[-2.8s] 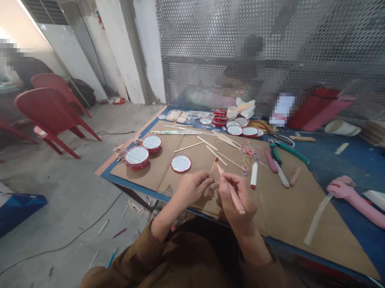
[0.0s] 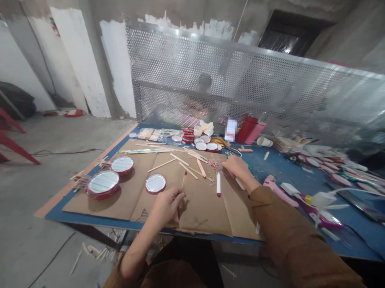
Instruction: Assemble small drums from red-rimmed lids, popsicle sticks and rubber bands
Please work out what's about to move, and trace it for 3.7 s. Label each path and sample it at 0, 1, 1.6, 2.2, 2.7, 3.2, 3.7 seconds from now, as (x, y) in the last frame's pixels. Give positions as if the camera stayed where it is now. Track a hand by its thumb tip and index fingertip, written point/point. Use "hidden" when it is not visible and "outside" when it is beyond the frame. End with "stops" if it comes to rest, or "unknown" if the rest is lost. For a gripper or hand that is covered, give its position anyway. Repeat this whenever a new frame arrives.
right hand: (222, 158)/(226, 163) (197, 200)/(196, 195) (194, 199)/(193, 194) (198, 198)/(197, 194) (193, 199)/(193, 194) stops

